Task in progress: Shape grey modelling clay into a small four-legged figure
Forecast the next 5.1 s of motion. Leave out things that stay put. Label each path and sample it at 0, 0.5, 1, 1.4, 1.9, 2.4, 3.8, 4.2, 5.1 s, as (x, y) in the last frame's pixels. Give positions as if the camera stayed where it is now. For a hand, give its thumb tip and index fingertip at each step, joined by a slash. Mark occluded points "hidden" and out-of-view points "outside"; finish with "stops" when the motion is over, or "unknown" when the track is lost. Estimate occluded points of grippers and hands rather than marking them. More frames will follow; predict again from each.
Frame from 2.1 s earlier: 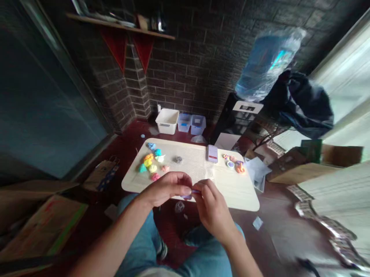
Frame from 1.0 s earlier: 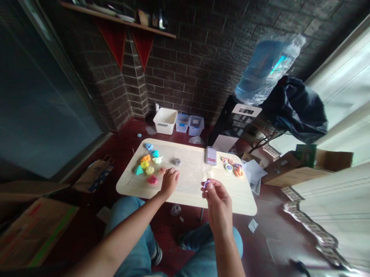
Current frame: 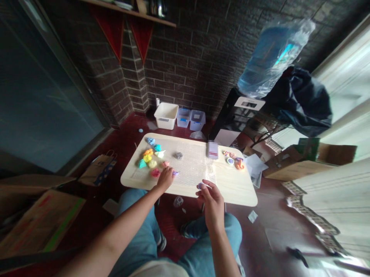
purple modelling clay piece: (201, 186) (190, 184) (192, 186) (192, 186) (221, 175) (208, 177) hidden hidden hidden
small purple clay lump: (175, 174) hidden hidden hidden (183, 176) hidden (176, 173) stops
left hand: (179, 173)/(178, 169) (185, 186)/(192, 180) (186, 190)/(195, 183) (190, 187)/(191, 187) (183, 178)/(183, 180) (188, 168)/(186, 164) (185, 164)/(205, 155) (196, 172)/(209, 160) (183, 176)/(200, 157)
right hand: (202, 184)/(202, 182) (195, 179)/(188, 183) (189, 187)/(188, 184) (192, 184)/(189, 185) (220, 173)/(217, 174) (208, 175)/(208, 175) (195, 194)/(204, 162) (220, 172)/(231, 142) (213, 175)/(213, 144)

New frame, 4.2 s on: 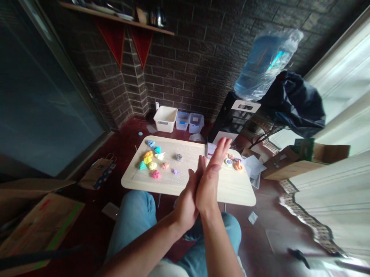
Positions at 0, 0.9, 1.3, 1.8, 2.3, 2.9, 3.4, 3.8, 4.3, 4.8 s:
purple modelling clay piece: hidden hidden hidden hidden hidden hidden hidden hidden (176, 182) (184, 186)
left hand: (194, 169)/(207, 159) (182, 172)/(198, 155) (181, 163)/(194, 151) (174, 162)/(190, 151) (176, 167)/(194, 155) (177, 164)/(196, 153) (178, 166)/(194, 154) (175, 166)/(196, 154) (179, 157)/(198, 155) (180, 156)/(198, 157)
right hand: (216, 168)/(225, 140) (210, 170)/(210, 143) (189, 194)/(199, 157) (185, 194)/(194, 159) (197, 177)/(204, 149) (195, 184)/(205, 151) (192, 185)/(203, 153) (196, 181)/(207, 151) (189, 178)/(188, 166) (187, 192)/(186, 182)

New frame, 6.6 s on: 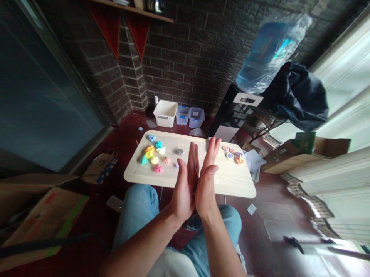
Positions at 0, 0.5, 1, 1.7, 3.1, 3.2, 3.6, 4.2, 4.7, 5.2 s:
purple modelling clay piece: hidden hidden (190, 181) (196, 175) (201, 184) (201, 184) (208, 188) (208, 189) (209, 191) (197, 181)
left hand: (176, 155)/(194, 143) (176, 158)/(193, 146) (192, 157)/(203, 150) (183, 158)/(194, 157) (197, 185)/(196, 177) (198, 185)/(196, 177) (203, 187)/(202, 180) (203, 191)/(206, 183) (205, 193)/(206, 185) (192, 179)/(192, 173)

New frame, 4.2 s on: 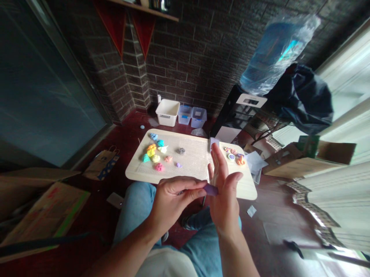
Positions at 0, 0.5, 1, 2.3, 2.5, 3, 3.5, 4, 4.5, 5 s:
purple modelling clay piece: (210, 189) (212, 192) (200, 181) (204, 187) (203, 182) (200, 175) (204, 180) (204, 184) stops
left hand: (206, 191)/(209, 183) (207, 193)/(209, 185) (194, 179)/(195, 173) (198, 184)/(197, 177) (197, 180)/(197, 175) (195, 177)/(195, 172) (199, 182)/(199, 180) (200, 186)/(199, 179) (200, 187)/(198, 179) (202, 189)/(200, 181)
right hand: (243, 171)/(214, 144) (237, 173)/(215, 148) (207, 190)/(206, 174) (212, 191)/(204, 187) (207, 195)/(211, 178) (207, 184)/(207, 176) (208, 183)/(207, 183) (208, 186)/(207, 183) (209, 186)/(207, 185) (209, 194)/(207, 183)

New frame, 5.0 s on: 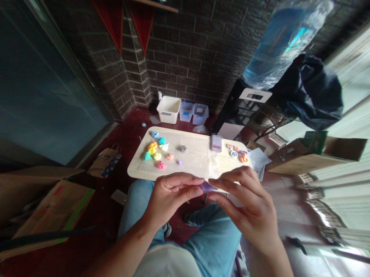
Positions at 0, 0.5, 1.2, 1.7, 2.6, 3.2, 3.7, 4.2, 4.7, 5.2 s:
purple modelling clay piece: (207, 187) (208, 189) (210, 194) (210, 194) (207, 194) (208, 193) (211, 193) (208, 197) (209, 195) (217, 191)
left hand: (204, 190)/(202, 181) (201, 189)/(201, 182) (201, 196)/(203, 184) (204, 199)/(212, 185) (202, 198)/(201, 186) (203, 193)/(200, 188) (203, 194)/(205, 185) (206, 198)/(211, 187) (204, 193)/(214, 187) (205, 191)/(206, 178)
right hand: (211, 195)/(209, 184) (212, 195)/(211, 188) (212, 198)/(211, 191) (213, 198)/(212, 189) (208, 198)/(208, 191) (207, 198)/(207, 192) (212, 197)/(212, 191) (209, 202)/(208, 194) (207, 201)/(207, 194) (217, 197)/(217, 191)

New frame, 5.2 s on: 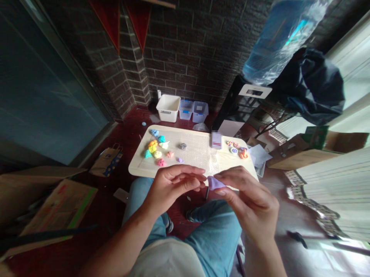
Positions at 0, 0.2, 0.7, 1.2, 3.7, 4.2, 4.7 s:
purple modelling clay piece: (214, 183) (211, 189) (210, 192) (211, 187) hidden hidden hidden
left hand: (203, 183)/(204, 171) (203, 189)/(204, 179) (206, 193)/(214, 184) (202, 185)/(204, 174) (177, 144)/(201, 137) (186, 149)/(204, 140) (187, 147)/(205, 139)
right hand: (215, 190)/(214, 183) (213, 191)/(212, 186) (210, 196)/(211, 188) (213, 193)/(210, 186) (187, 175)/(201, 144) (185, 183)/(201, 141) (199, 159)/(212, 128)

